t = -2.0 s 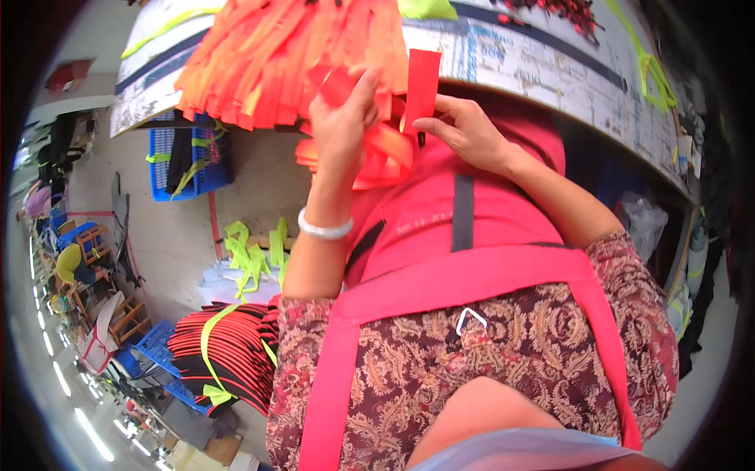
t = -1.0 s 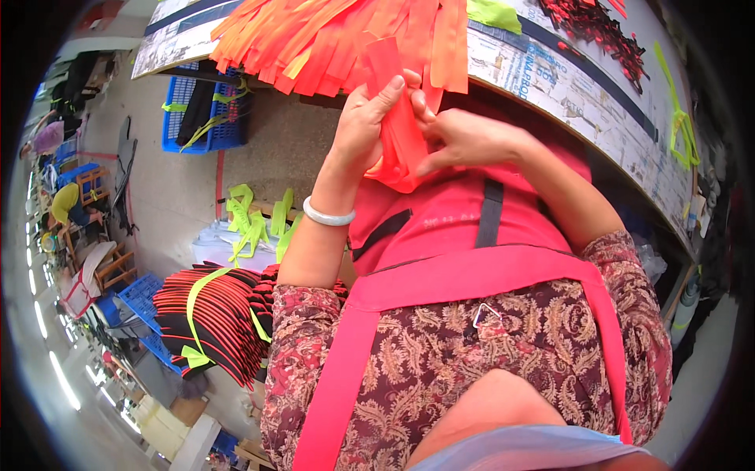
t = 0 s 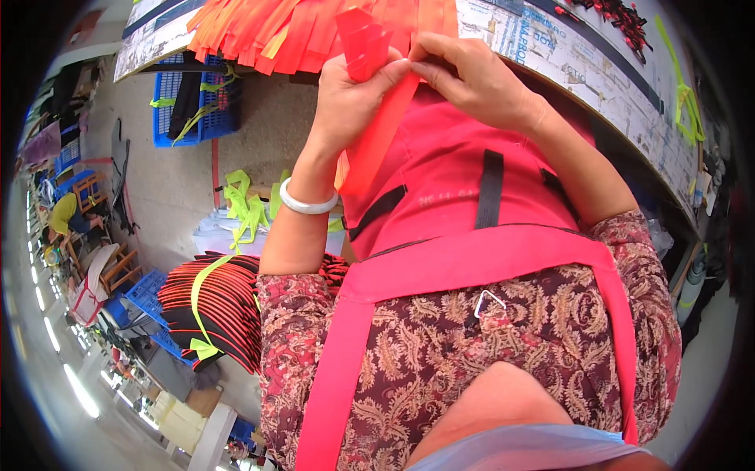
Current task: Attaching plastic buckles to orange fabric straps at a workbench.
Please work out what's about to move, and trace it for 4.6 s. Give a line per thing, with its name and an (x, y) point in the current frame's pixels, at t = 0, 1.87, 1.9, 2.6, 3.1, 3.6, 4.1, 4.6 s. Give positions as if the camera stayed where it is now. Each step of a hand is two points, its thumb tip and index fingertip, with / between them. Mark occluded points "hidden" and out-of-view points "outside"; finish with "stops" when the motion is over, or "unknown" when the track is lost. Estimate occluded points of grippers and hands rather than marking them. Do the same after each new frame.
bundle of orange straps: (363, 53) (383, 77) (381, 75) (359, 73) (365, 76) (363, 77) (366, 72) (367, 83)
orange fabric strap: (380, 132) (403, 129) (404, 128) (394, 135) (397, 140) (396, 140) (399, 134) (400, 89)
black and red plastic buckle: hidden (442, 90) (443, 89) (416, 111) (421, 119) (422, 122) (423, 99) (417, 113)
left hand: (405, 67)/(403, 61) (415, 84)/(420, 80) (413, 84)/(419, 79) (399, 79)/(406, 73) (405, 90)/(411, 85) (399, 90)/(409, 84) (407, 78)/(412, 74) (407, 99)/(410, 97)
right hand: (417, 68)/(422, 65) (438, 67)/(431, 71) (438, 63)/(433, 66) (428, 88)/(426, 90) (432, 95)/(434, 99) (428, 96)/(433, 96) (431, 75)/(426, 72) (423, 105)/(419, 89)

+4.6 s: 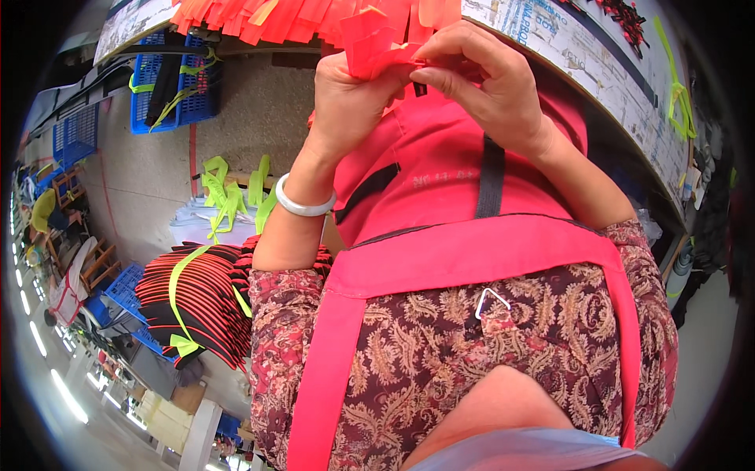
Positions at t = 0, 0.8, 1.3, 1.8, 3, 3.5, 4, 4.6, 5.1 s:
bundle of orange straps: (367, 52) (380, 56) (378, 56) (382, 55) (424, 47) (452, 102) (463, 31) (446, 6) (244, 20)
orange fabric strap: (403, 59) (412, 65) (414, 64) (413, 64) (440, 108) (487, 99) (505, 89) (478, 65) outside
black and red plastic buckle: (420, 85) (419, 95) (421, 93) (413, 93) (464, 82) (496, 57) (509, 23) (462, 90) hidden
left hand: (408, 71)/(413, 69) (412, 81)/(422, 66) (414, 76)/(422, 65) (409, 72)/(420, 66) (457, 54)/(459, 53) (485, 48)/(492, 49) (504, 44)/(503, 43) (489, 25)/(488, 20) outside
right hand: (428, 77)/(425, 59) (425, 76)/(431, 63) (428, 74)/(432, 62) (426, 75)/(429, 63) (474, 47)/(471, 55) (496, 33)/(503, 39) (521, 35)/(513, 45) (450, 94)/(444, 82) outside

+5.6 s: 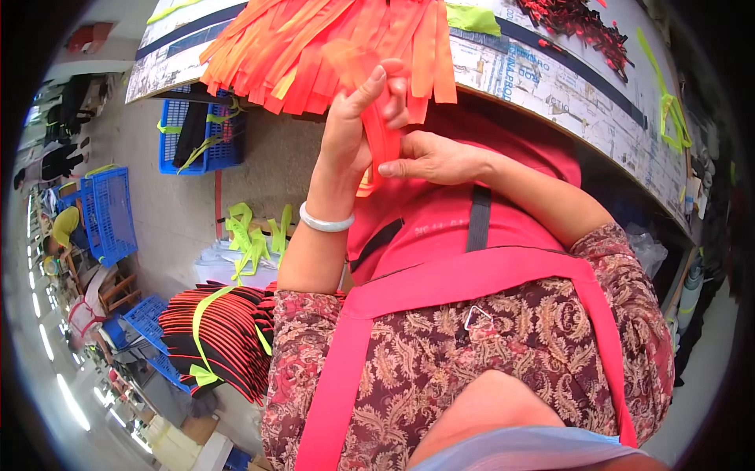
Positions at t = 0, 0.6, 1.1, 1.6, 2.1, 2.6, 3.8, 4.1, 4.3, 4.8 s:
bundle of orange straps: (375, 112) (386, 99) (381, 104) (376, 103) (430, 135) (425, 116) (379, 79) (371, 87) (348, 98) (372, 103)
orange fabric strap: hidden (397, 123) (388, 136) (412, 140) (424, 175) (444, 166) (400, 150) (389, 161) (377, 171) (385, 170)
handful of black and red buckles: hidden hidden hidden hidden hidden hidden (481, 86) (475, 111) (499, 157) (476, 164)
black and red plastic buckle: hidden hidden hidden hidden hidden hidden hidden (429, 101) (401, 122) (419, 139)
left hand: (379, 72)/(397, 66) (398, 109)/(421, 107) (355, 96)/(410, 108) (401, 112)/(402, 107) (428, 121)/(428, 117) (451, 122)/(453, 128) (416, 90)/(420, 86) (406, 94)/(410, 94) (382, 100)/(390, 100) (406, 113)/(413, 114)
right hand: (383, 176)/(374, 171) (429, 89)/(417, 76) (426, 111)/(412, 94) (423, 111)/(420, 115) (437, 123)/(434, 138) outside (466, 54)/(460, 72) (452, 81)/(447, 97) (482, 105)/(500, 139) (455, 136)/(451, 153)

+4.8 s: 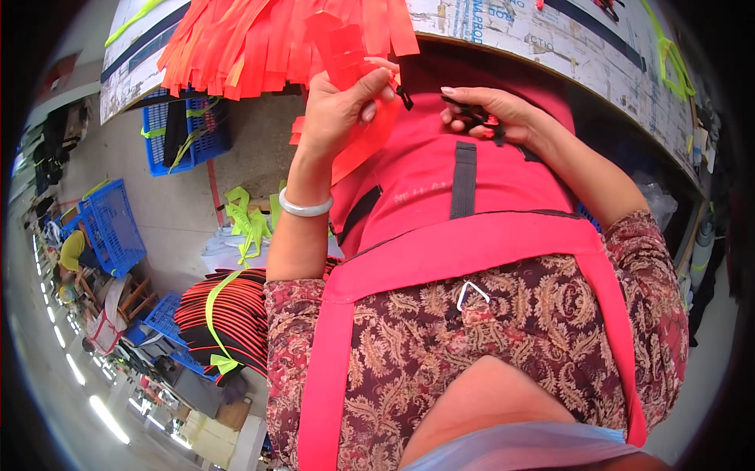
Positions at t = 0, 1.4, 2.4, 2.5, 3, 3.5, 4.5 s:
bundle of orange straps: (343, 65) (372, 76) (376, 77) (375, 76) (339, 70) (319, 72) (323, 87)
orange fabric strap: (369, 135) (393, 116) (399, 121) (399, 120) (377, 116) (362, 107) (386, 97)
handful of black and red buckles: (475, 118) (436, 80) (439, 97) (436, 96) (450, 81) (428, 71) (430, 70)
black and red plastic buckle: (403, 97) (406, 79) hidden hidden (406, 85) (378, 84) (363, 118)
left hand: (383, 70)/(393, 70) (398, 83)/(403, 79) (405, 85)/(408, 75) (403, 83)/(406, 75) (382, 77)/(388, 63) (356, 71)/(358, 63) (358, 85)/(371, 79)
right hand: (448, 89)/(446, 108) (415, 83)/(418, 69) (427, 91)/(406, 75) (426, 92)/(404, 75) (413, 75)/(406, 81) (394, 83)/(388, 83) (393, 88)/(400, 90)

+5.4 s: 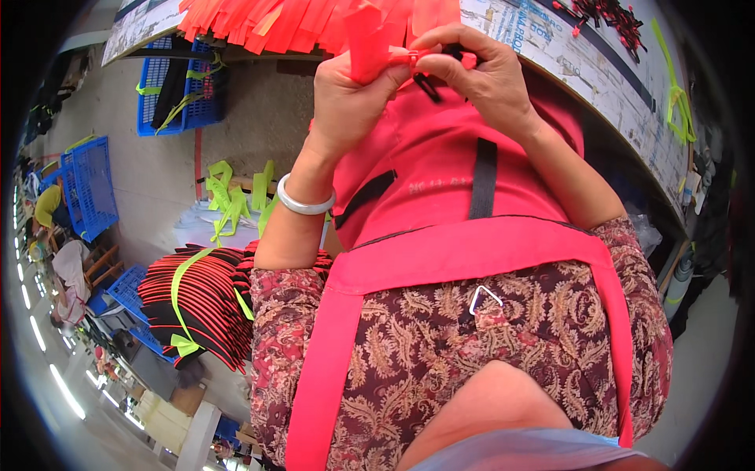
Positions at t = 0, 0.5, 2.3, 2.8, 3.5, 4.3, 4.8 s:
bundle of orange straps: (367, 54) (384, 60) (359, 45) (296, 20) (386, 47) (406, 27) (379, 30)
orange fabric strap: (403, 61) (405, 68) (401, 65) outside outside hidden hidden
handful of black and red buckles: (455, 53) (460, 75) (461, 57) (446, 53) (430, 48) (498, 24) (486, 30)
black and red plastic buckle: (427, 86) (423, 99) (422, 82) outside outside hidden hidden
orange fabric strap: hidden hidden hidden hidden hidden (411, 80) (420, 48)
left hand: (408, 68)/(413, 54) (411, 76)/(416, 60) (402, 54)/(402, 53) (355, 18)/(356, 12) (419, 79)/(415, 74) (428, 27)/(441, 40) (418, 37)/(411, 29)
right hand: (423, 56)/(419, 51) (421, 80)/(419, 60) (425, 63)/(425, 57) outside (408, 53)/(412, 46) (457, 18)/(448, 25) (451, 20)/(447, 30)

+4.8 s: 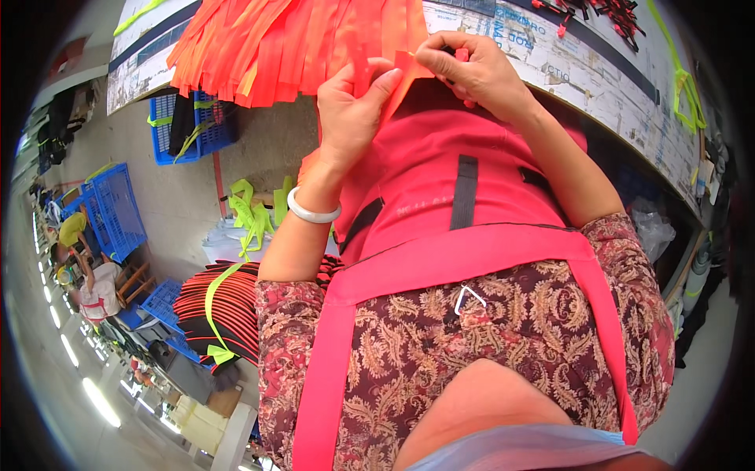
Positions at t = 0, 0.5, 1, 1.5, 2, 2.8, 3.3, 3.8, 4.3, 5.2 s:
bundle of orange straps: (360, 73) (382, 85) (397, 104) (400, 101) (373, 88) (389, 102) (339, 95) (333, 94) (337, 97) (344, 88)
handful of black and red buckles: (457, 57) (448, 82) (459, 92) (468, 67) (456, 88) (445, 92) (472, 90) (453, 92) (446, 97) (446, 84)
orange fabric strap: (399, 85) (402, 109) (413, 82) (415, 84) (404, 133) (404, 133) (377, 141) (368, 152) (372, 153) (377, 145)
black and red plastic buckle: hidden hidden hidden hidden (423, 91) (435, 113) (400, 122) (384, 133) (393, 139) (400, 129)
left hand: (395, 75)/(389, 66) (405, 84)/(398, 81) (436, 105)/(440, 96) (426, 107)/(427, 104) (406, 97)/(409, 84) (413, 106)/(421, 105) (382, 96)/(383, 84) (378, 102)/(387, 95) (376, 108)/(387, 102) (386, 102)/(396, 97)
right hand: (421, 56)/(421, 62) (417, 87)/(418, 81) (425, 48)/(419, 65) (429, 70)/(431, 69) (425, 77)/(420, 79) (419, 89)/(421, 97) (428, 86)/(424, 78) (407, 101)/(404, 101) (408, 113)/(408, 113) (411, 99)/(412, 101)

